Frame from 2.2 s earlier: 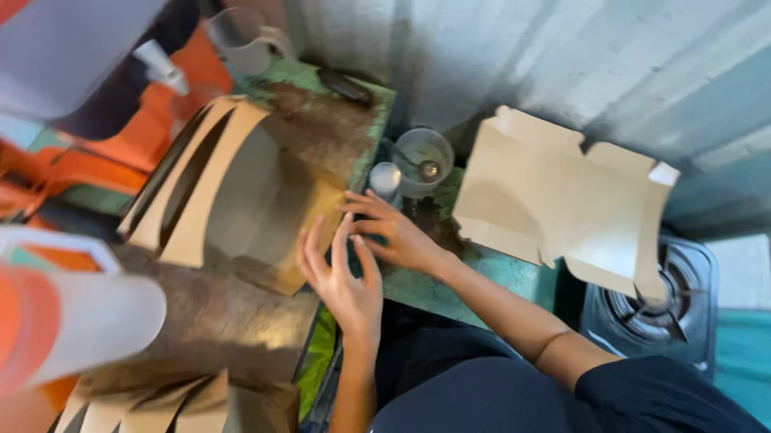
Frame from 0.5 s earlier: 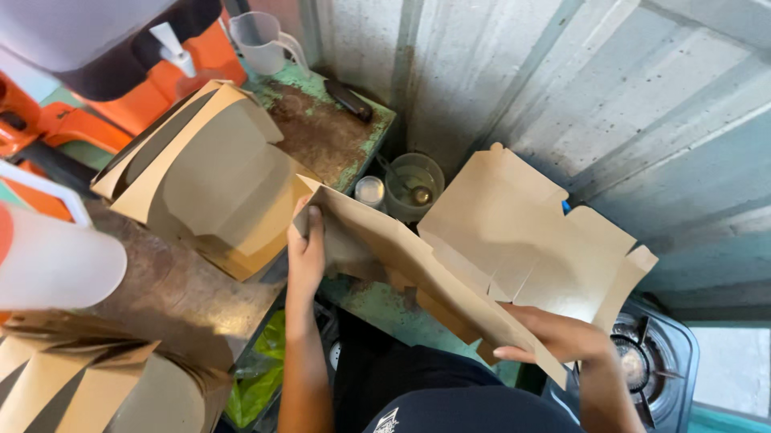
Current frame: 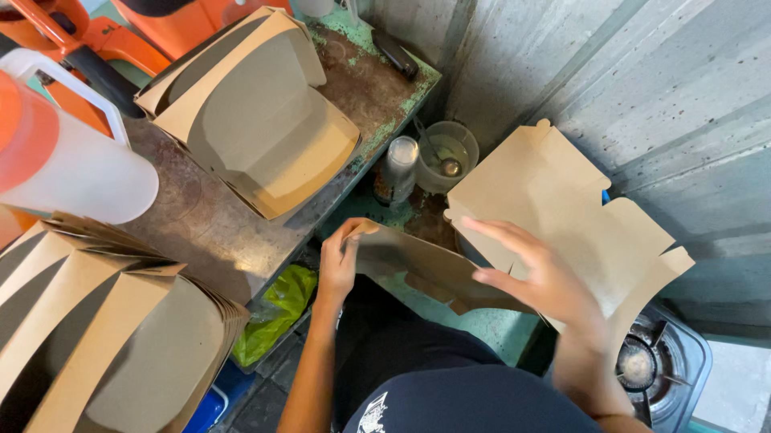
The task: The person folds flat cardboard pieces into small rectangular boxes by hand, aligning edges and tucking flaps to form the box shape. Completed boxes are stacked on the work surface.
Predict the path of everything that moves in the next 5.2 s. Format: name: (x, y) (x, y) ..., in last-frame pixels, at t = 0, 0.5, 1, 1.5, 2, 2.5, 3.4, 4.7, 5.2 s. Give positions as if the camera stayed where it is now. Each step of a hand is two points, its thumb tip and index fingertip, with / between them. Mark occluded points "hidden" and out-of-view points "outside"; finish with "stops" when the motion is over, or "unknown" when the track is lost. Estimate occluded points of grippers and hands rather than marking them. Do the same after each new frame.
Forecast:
brown cardboard box blank: (428, 267) (415, 282) (424, 273) (415, 271) (422, 282) (428, 282) (413, 280) stops
left hand: (357, 230)/(364, 226) (367, 232)/(367, 242) (390, 241)/(393, 239) (392, 247)/(394, 242) (387, 257)/(394, 255) (396, 263)/(396, 268) (370, 256)/(362, 251) (409, 273)/(405, 262) (412, 272)/(408, 262)
right hand: (478, 283)/(470, 226) (395, 262)/(398, 254) (416, 228)/(398, 246) (390, 230)/(387, 237) (399, 239)/(409, 235) (398, 248)/(404, 246) (428, 289)/(419, 282) (420, 254)/(423, 244) (417, 257)/(423, 250)

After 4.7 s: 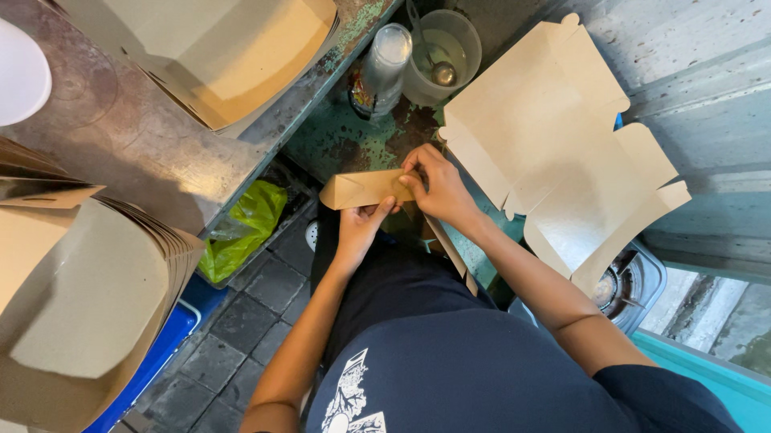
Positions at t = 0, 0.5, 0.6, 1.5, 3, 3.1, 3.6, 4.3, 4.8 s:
brown cardboard box blank: (395, 210) (398, 210) (398, 210) (393, 207) (393, 209) (392, 208) (385, 208) (373, 186) (372, 190)
left hand: (390, 200)/(386, 187) (393, 199)/(390, 187) (393, 198)/(390, 187) (396, 192)/(394, 181) (394, 202)/(396, 188) (390, 201)/(394, 186) (382, 194)/(385, 181) (304, 196)/(354, 176) (346, 195)/(350, 180)
right hand: (405, 180)/(410, 170) (402, 183)/(408, 176) (399, 184)/(405, 176) (395, 184)/(397, 178) (398, 189)/(398, 182) (395, 186)/(393, 179) (389, 181)/(385, 175) (435, 178)/(410, 142) (447, 235)/(421, 196)

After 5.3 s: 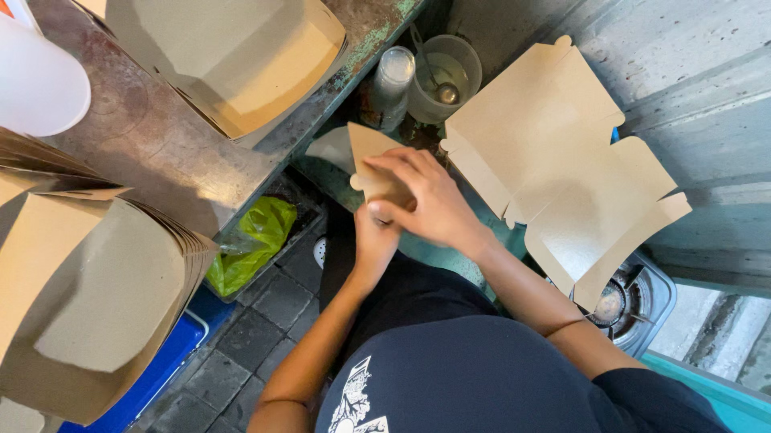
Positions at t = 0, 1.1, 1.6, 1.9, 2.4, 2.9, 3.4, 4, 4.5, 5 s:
brown cardboard box blank: (367, 162) (383, 162) (381, 164) (379, 162) (379, 164) (369, 173) (367, 177) (366, 177) (374, 175) (368, 170)
left hand: (408, 210)/(405, 202) (385, 206)/(390, 196) (388, 218)/(383, 204) (392, 219)/(387, 206) (381, 214)/(362, 193) (349, 201)/(345, 190) (354, 198)/(345, 181) (355, 194)/(350, 183) (369, 190)/(344, 170) (387, 211)/(396, 210)
right hand: (378, 206)/(374, 161) (423, 201)/(410, 203) (415, 214)/(409, 214) (412, 211)/(407, 205) (416, 225)/(412, 215) (409, 233)/(411, 226) (411, 243)/(414, 234) (417, 242)/(421, 236) (421, 233)/(424, 226) (411, 215)/(417, 213)

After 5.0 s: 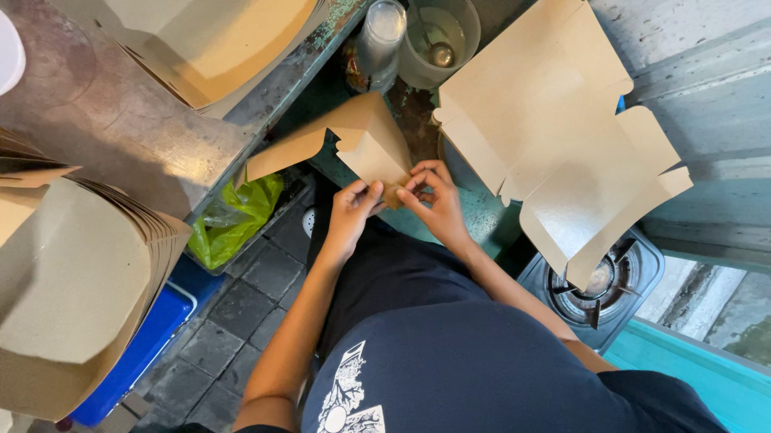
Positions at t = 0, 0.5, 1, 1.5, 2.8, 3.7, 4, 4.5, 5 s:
brown cardboard box blank: (355, 142) (353, 144) (352, 147) (358, 167) (353, 179) (369, 176) (373, 176) (376, 173) (381, 175)
left hand: (376, 187)/(386, 185) (385, 193)/(388, 190) (388, 198)/(390, 205) (389, 216)/(392, 206) (373, 193)/(370, 193) (331, 159)/(350, 148) (339, 149)/(342, 153) (368, 160)/(366, 161) (369, 159)/(366, 166)
right hand: (401, 191)/(408, 189) (402, 191)/(410, 192) (394, 201)/(404, 195) (398, 157)/(383, 163) (384, 183)/(394, 183) (408, 171)/(388, 146) (413, 177)/(395, 154) (393, 151)/(392, 139) (388, 153)/(386, 141)

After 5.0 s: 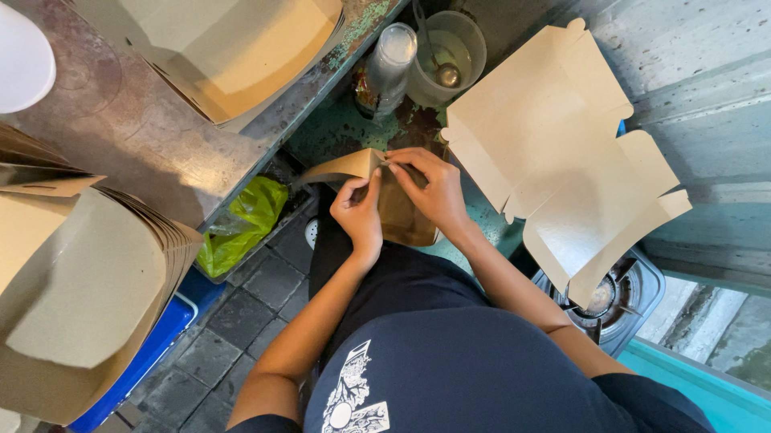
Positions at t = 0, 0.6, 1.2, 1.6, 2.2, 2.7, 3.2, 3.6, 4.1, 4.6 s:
brown cardboard box blank: (388, 189) (383, 190) (383, 193) (383, 193) (379, 192) (354, 192) (340, 172) (348, 164) (348, 176) (358, 172)
left hand: (376, 173)/(373, 180) (380, 176)/(374, 179) (379, 182)/(378, 185) (381, 184)/(384, 187) (373, 183)/(382, 186) (329, 187)/(333, 177) (380, 194)/(374, 195) (409, 214)/(398, 195) (401, 207)/(403, 207) (406, 209)/(412, 205)
right hand: (396, 169)/(394, 157) (393, 168)/(391, 157) (392, 176)/(393, 167) (391, 181)/(396, 173) (395, 190)/(402, 185) (423, 178)/(431, 178) (407, 216)/(414, 210) (392, 175)/(408, 174) (409, 192)/(412, 193) (417, 200)/(419, 200)

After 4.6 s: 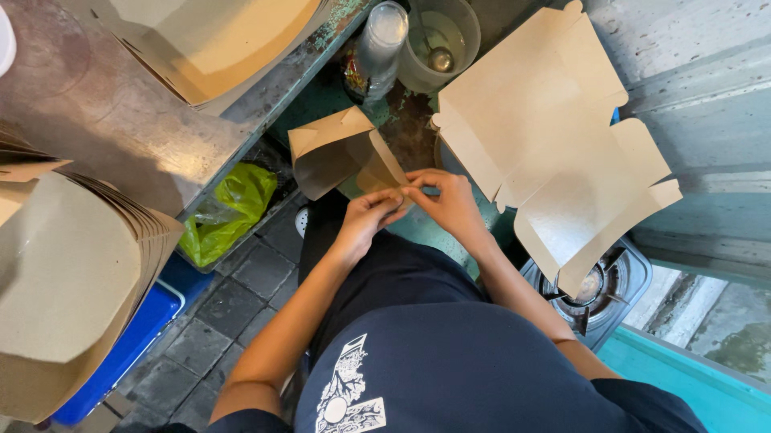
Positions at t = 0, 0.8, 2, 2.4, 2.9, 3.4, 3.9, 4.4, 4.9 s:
brown cardboard box blank: (347, 160) (346, 153) (347, 160) (348, 162) (340, 163) (331, 167) (334, 172) (333, 164) (331, 164)
left hand: (396, 199)/(403, 194) (397, 186)/(402, 181) (390, 198)/(401, 194) (396, 198)/(404, 195) (397, 192)/(401, 185) (387, 165)/(392, 160) (390, 167)/(395, 163) stops
right hand: (408, 189)/(409, 189) (407, 186)/(406, 183) (405, 204)/(412, 203) (408, 209)/(412, 202) (415, 175)/(416, 170) (401, 171)/(401, 163) stops

